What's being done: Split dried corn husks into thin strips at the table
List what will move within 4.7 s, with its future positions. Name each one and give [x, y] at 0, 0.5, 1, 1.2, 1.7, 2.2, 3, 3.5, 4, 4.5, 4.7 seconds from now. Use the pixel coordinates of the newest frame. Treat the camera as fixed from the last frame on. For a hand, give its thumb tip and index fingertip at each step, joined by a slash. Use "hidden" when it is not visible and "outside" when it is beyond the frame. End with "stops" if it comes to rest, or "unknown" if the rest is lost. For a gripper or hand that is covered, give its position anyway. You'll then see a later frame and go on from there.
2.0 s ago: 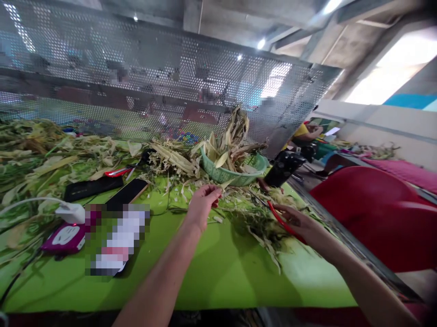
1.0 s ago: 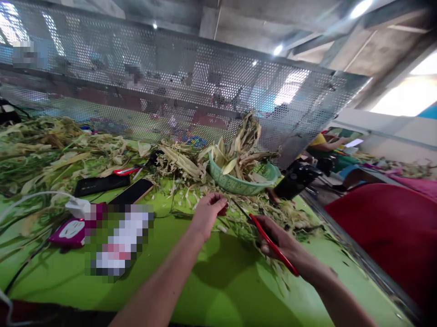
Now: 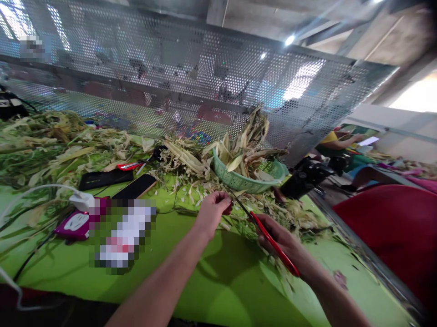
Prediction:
scissors with red and yellow handles: [265, 233] [265, 234] [273, 232] [278, 238] [293, 246] stops
small pale corn husk piece: [228, 195] [228, 196] [228, 196] [228, 197] [229, 193] [231, 195] [210, 208] [216, 201] [229, 193] [233, 196] [233, 196]
left hand: [234, 198]/[231, 201] [237, 198]/[232, 202] [234, 197]/[231, 201] [234, 197]/[232, 201] [233, 195]/[229, 197] [232, 196]/[229, 197] [206, 215]/[212, 208] [214, 206]/[216, 205] [226, 196]/[226, 190] [234, 199]/[230, 193] [235, 200]/[232, 195]
right hand: [257, 233]/[248, 216] [256, 233]/[247, 219] [267, 233]/[261, 217] [283, 237]/[274, 224] [236, 195]/[234, 193] [235, 197]/[232, 194] [243, 194]/[242, 193] [244, 192]/[243, 192] [245, 193]/[242, 192] [239, 197]/[239, 200] [238, 198]/[240, 202]

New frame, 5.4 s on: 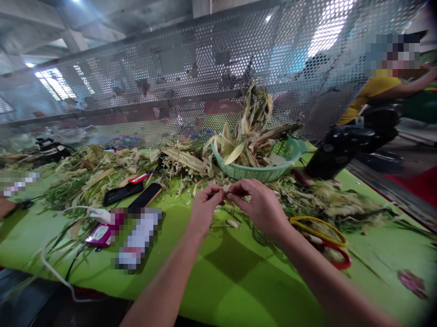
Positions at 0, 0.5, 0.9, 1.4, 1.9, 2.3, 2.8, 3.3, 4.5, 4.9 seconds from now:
small pale corn husk piece: [225, 193] [212, 191] [209, 190] [211, 187] [206, 186] [225, 192] [228, 195] [212, 189] [221, 201] [230, 202]
left hand: [226, 192]/[224, 191] [210, 183]/[207, 182] [207, 183]/[203, 182] [206, 182]/[206, 181] [203, 180]/[204, 182] [226, 194]/[229, 195] [230, 200]/[234, 198] [209, 185]/[208, 183] [219, 197]/[222, 195] [228, 201]/[229, 201]
right hand: [230, 194]/[232, 194] [215, 204]/[218, 197] [217, 205]/[219, 206] [221, 201]/[221, 204] [225, 196]/[223, 187] [231, 191]/[229, 189] [232, 190]/[233, 193] [256, 200]/[257, 203] [250, 167]/[257, 169] [247, 160]/[254, 163]

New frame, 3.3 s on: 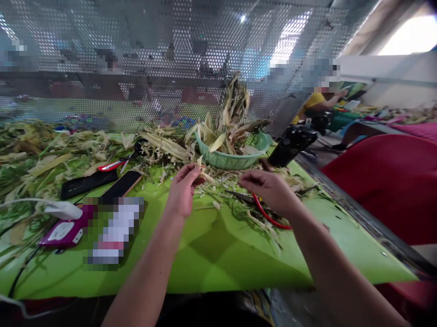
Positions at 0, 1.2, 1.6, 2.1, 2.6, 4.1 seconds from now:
small pale corn husk piece: [203, 173] [214, 183] [221, 183] [207, 174] [217, 177] [205, 177]
left hand: [201, 168]/[199, 167] [213, 179]/[214, 177] [221, 182]/[219, 182] [205, 171]/[204, 171] [216, 178]/[215, 178] [203, 172]/[203, 173]
right hand: [241, 181]/[240, 184] [247, 149]/[251, 151] [243, 142]/[247, 146] [216, 170]/[221, 174] [223, 175]/[226, 178] [297, 215]/[282, 205]

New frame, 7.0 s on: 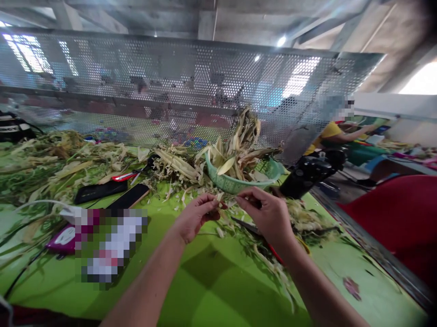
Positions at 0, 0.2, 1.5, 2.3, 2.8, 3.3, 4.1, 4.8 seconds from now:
small pale corn husk piece: [221, 202] [220, 203] [223, 212] [228, 219] [219, 215] [226, 213] [225, 219] [219, 210]
left hand: [220, 202]/[218, 204] [222, 203]/[219, 205] [224, 205]/[218, 205] [233, 221]/[229, 219] [222, 206]/[218, 207] [228, 214]/[225, 210] [229, 226]/[227, 224] [218, 208]/[217, 208]
right hand: [239, 199]/[238, 201] [242, 200]/[238, 189] [230, 207]/[230, 210] [232, 208]/[232, 210] [228, 212]/[224, 216] [230, 207]/[231, 209] [227, 212]/[229, 215] [225, 212]/[221, 216]

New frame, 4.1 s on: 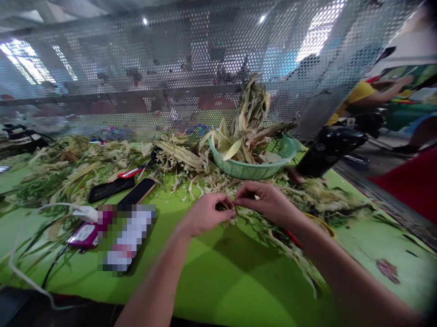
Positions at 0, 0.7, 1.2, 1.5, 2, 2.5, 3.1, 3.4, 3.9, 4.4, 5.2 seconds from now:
small pale corn husk piece: [233, 207] [226, 198] [233, 192] [229, 189] [228, 190] [228, 192] [228, 193] [228, 194] [229, 199] [233, 204] [231, 202]
left hand: [238, 214]/[236, 211] [226, 196]/[225, 196] [235, 202]/[238, 186] [224, 193]/[228, 181] [225, 199]/[227, 190] [230, 197]/[227, 191] [221, 192]/[219, 186] [224, 189]/[223, 194] [228, 193]/[229, 197] [231, 204]/[231, 200] [231, 204]/[231, 202]
right hand: [235, 200]/[238, 202] [232, 199]/[229, 204] [236, 188]/[234, 190] [235, 189]/[235, 191] [233, 190]/[235, 193] [232, 193]/[231, 194] [234, 193]/[236, 195] [232, 197]/[234, 199] [230, 198]/[229, 201] [235, 200]/[235, 203] [238, 198]/[233, 199]

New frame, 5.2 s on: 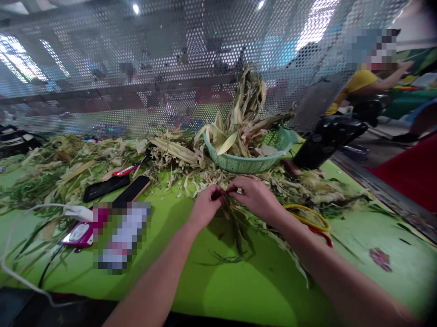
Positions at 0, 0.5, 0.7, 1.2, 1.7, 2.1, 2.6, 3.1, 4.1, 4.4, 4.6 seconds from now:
left hand: [226, 199]/[226, 197] [226, 197]/[222, 195] [223, 200]/[223, 195] [218, 198]/[223, 194] [216, 195]/[225, 192] [216, 194]/[225, 192] [216, 194]/[222, 193] [212, 197]/[216, 195] [208, 196]/[211, 198] [213, 193]/[211, 195] [220, 196]/[215, 196]

